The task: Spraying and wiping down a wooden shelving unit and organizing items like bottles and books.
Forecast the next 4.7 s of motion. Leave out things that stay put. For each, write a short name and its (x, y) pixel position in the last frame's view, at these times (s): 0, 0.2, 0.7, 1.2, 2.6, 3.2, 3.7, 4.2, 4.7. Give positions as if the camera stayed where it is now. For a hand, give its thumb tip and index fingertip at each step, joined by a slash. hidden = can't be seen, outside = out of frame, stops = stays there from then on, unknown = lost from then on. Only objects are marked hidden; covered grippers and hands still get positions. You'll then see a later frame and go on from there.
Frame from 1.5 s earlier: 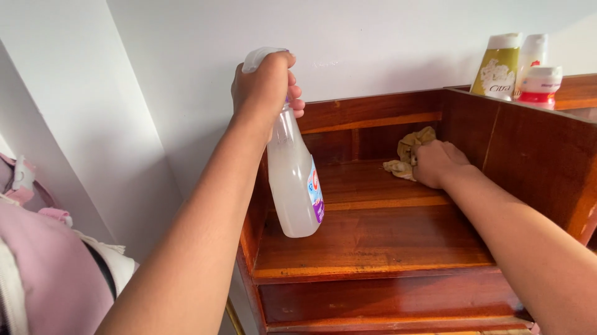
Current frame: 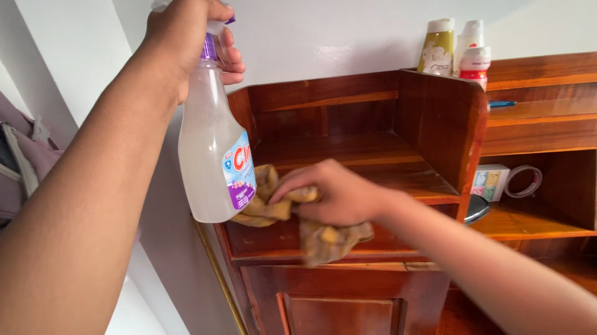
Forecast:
clear spray bottle with purple nozzle: (215, 140) (216, 147) (215, 158) (241, 166) (274, 290) (268, 312) (250, 320) (238, 323) outside
yellow-brown cleaning cloth: (297, 214) (348, 149) (358, 147) (295, 149) (437, 251) (449, 271) (348, 270) (403, 268) (311, 271)
left hand: (226, 12)/(229, 29) (221, 17)/(225, 28) (223, 28)/(230, 56) (247, 55)/(252, 77) (256, 201)/(270, 208) (263, 225)/(273, 243) (246, 247)/(258, 263) (230, 254)/(244, 270) (202, 273)/(215, 293)
right hand: (305, 206)/(275, 195) (354, 141)/(340, 127) (360, 146)/(350, 134) (289, 149)/(277, 135) (425, 280)/(430, 240) (462, 292)/(435, 243) (342, 293)/(326, 260) (421, 292)/(407, 259) (306, 297)/(293, 264)

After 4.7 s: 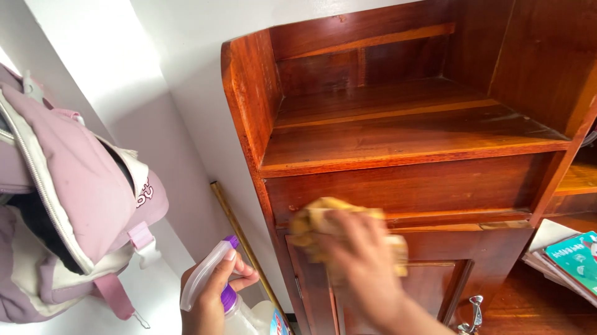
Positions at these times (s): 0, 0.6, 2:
clear spray bottle with purple nozzle: (243, 315) (241, 321) (294, 306)
yellow-brown cleaning cloth: (340, 237) (338, 240) (411, 182)
left hand: (227, 250)/(241, 268) (225, 254)/(241, 270) (276, 222)/(292, 228)
right hand: (337, 263)/(322, 231) (346, 249)/(327, 224) (421, 194)/(432, 169)

